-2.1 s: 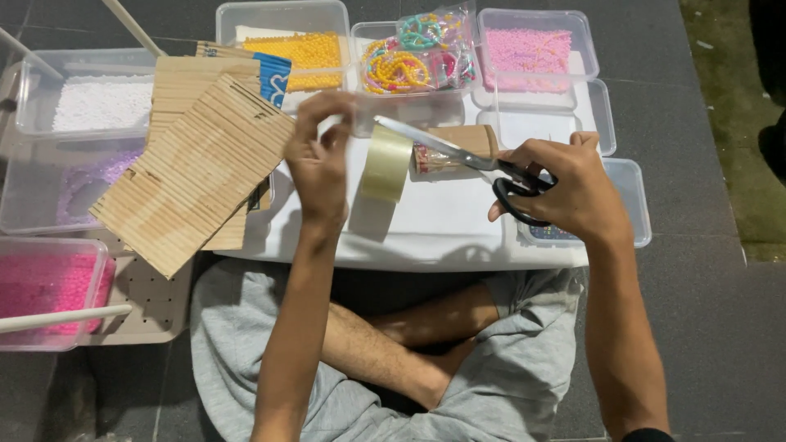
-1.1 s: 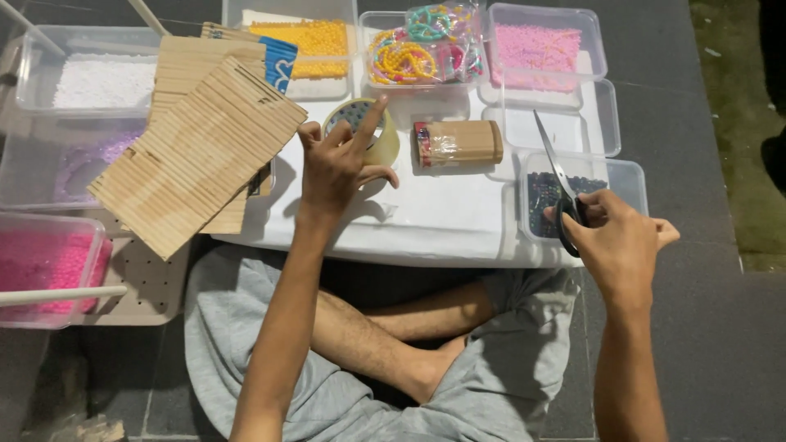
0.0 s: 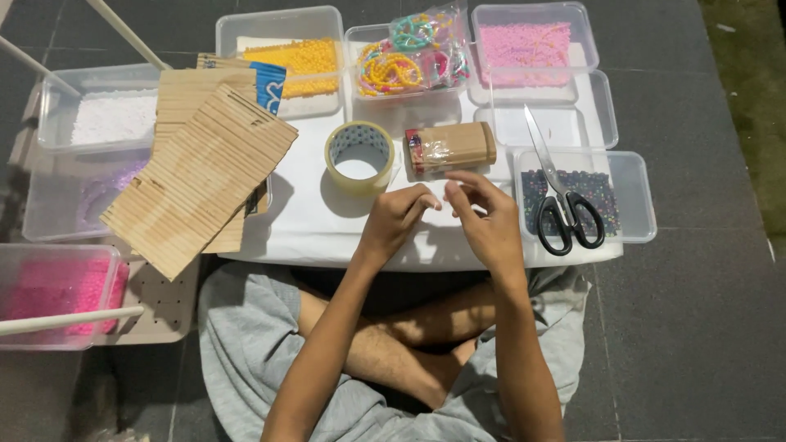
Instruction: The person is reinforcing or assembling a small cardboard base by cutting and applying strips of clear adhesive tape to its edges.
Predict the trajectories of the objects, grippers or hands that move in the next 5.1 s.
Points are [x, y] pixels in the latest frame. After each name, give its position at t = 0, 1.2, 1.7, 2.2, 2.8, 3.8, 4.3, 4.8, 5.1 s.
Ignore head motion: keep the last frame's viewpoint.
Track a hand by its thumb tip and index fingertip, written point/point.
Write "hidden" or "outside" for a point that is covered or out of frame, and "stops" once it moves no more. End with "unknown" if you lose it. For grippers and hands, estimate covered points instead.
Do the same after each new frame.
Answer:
strip of clear tape: [440, 196] [427, 170] [421, 162] [421, 162] [420, 159] hidden hidden hidden hidden
left hand: [441, 200]/[427, 212] [420, 186]/[419, 187] [413, 185]/[417, 161] [416, 187]/[420, 158] [414, 180]/[410, 149] [419, 192]/[426, 177] [424, 189]/[427, 179] [399, 186]/[405, 177] [371, 186]/[367, 176]
right hand: [449, 187]/[448, 176] [443, 169]/[444, 160] [421, 172]/[425, 164] [420, 177]/[430, 171] [424, 173]/[429, 187] [411, 163]/[400, 140] [411, 172]/[400, 129] [441, 164]/[424, 138] [427, 171]/[412, 178]

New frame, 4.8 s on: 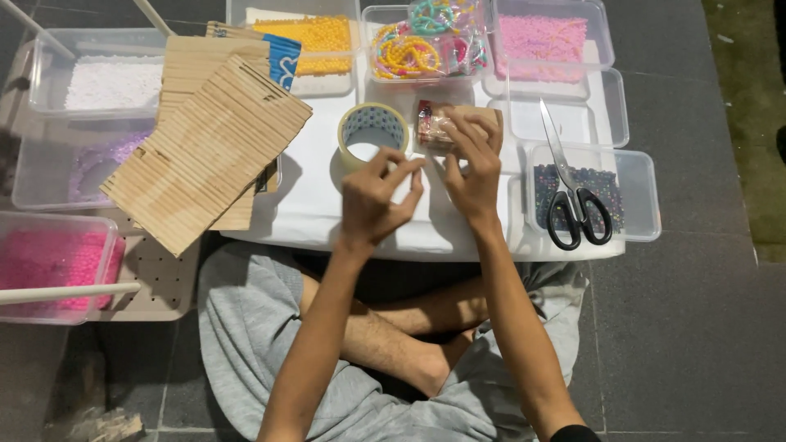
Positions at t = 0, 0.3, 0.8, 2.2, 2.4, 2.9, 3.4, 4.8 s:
roll of clear tape: [373, 138] [369, 134] [386, 123] [390, 159] [391, 161] [393, 164] [389, 168] [395, 161]
left hand: [415, 171]/[422, 162] [384, 170]/[381, 159] [391, 147]/[385, 150] [395, 157]/[387, 123] [396, 156]/[391, 123] [393, 146]/[397, 149] [385, 127]/[395, 127] [390, 120]/[377, 112]
right hand: [456, 151]/[442, 123] [444, 158]/[428, 164] [399, 169]/[400, 144] [385, 203]/[394, 190] [384, 209]/[393, 192] [382, 207]/[391, 192] [379, 209]/[395, 199] [389, 198]/[400, 193]

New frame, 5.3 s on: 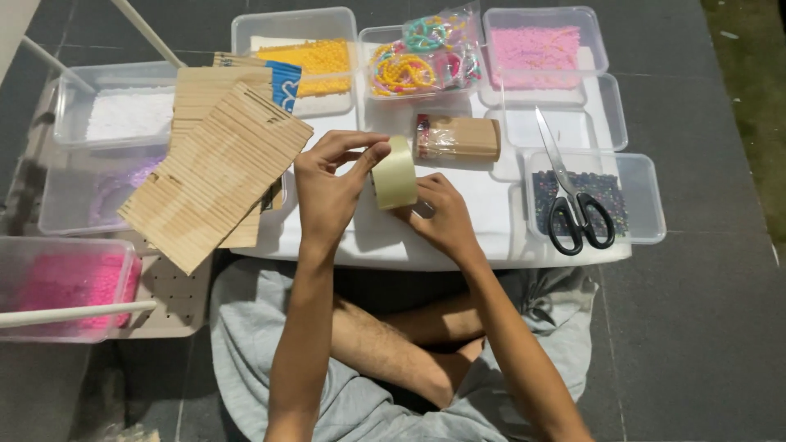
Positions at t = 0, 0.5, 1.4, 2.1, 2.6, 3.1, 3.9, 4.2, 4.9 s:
black-handled scissors: [567, 185] [561, 191] [523, 195] [491, 186] [503, 185] [492, 185] stops
roll of clear tape: [393, 172] [382, 181] [387, 185] [381, 185] [380, 186] [371, 191] [388, 199] [382, 194] [382, 195]
left hand: [396, 146]/[387, 134] [383, 148]/[388, 131] [398, 146]/[392, 139] [395, 152]/[398, 139] [393, 148]/[395, 140] [391, 156]/[394, 147] [398, 164]/[400, 158] [397, 164]/[399, 163] [401, 157]/[402, 151]
right hand: [394, 211]/[400, 204] [542, 218]/[554, 200] [528, 278]/[534, 185] [515, 245]/[504, 175] [529, 253]/[516, 173] [515, 252]/[502, 176] [518, 248]/[506, 182] [521, 245]/[503, 179] [526, 226]/[504, 179]

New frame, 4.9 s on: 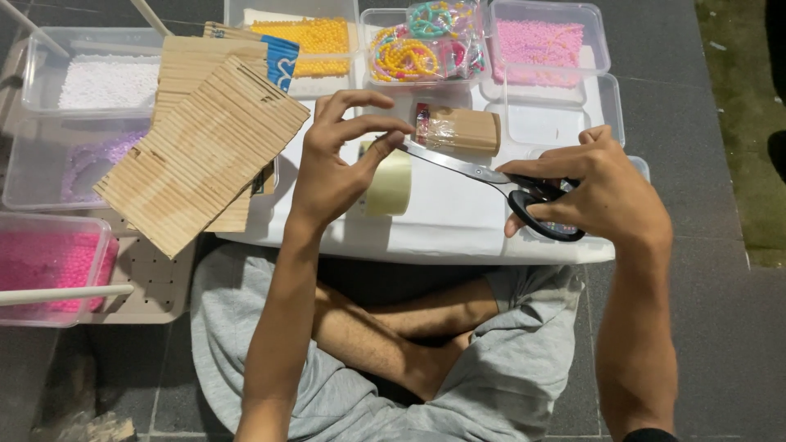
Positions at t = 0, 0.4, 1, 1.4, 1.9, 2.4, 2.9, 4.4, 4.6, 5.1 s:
black-handled scissors: [495, 177] [505, 148] [569, 175] [589, 192] [582, 187] stops
roll of clear tape: [386, 179] [378, 189] [379, 213] [363, 190] [345, 156] [335, 148] stops
small folded cardboard base: [457, 129] [457, 129] [457, 129] [457, 129] [457, 129] [457, 129] [457, 129] [464, 162] stops
strip of clear tape: [400, 142] [338, 137] [321, 145] [391, 153] [413, 138] [447, 173] [491, 157] [430, 138] hidden hidden
left hand: [407, 141]/[409, 134] [313, 142]/[328, 102] [309, 164]/[407, 151] [381, 152]/[385, 146] [416, 135]/[391, 106] [439, 152]/[444, 188] [455, 182]/[448, 143] [427, 154]/[428, 116] [425, 156]/[429, 113] [420, 164]/[422, 103]
right hand: [527, 220]/[510, 171] [530, 193]/[518, 144] [549, 212]/[577, 169] [572, 221]/[607, 188] [578, 226]/[601, 191] [510, 180]/[509, 167] [506, 146]/[499, 144] [432, 143]/[428, 137] [429, 146]/[429, 139] [426, 147]/[422, 137]

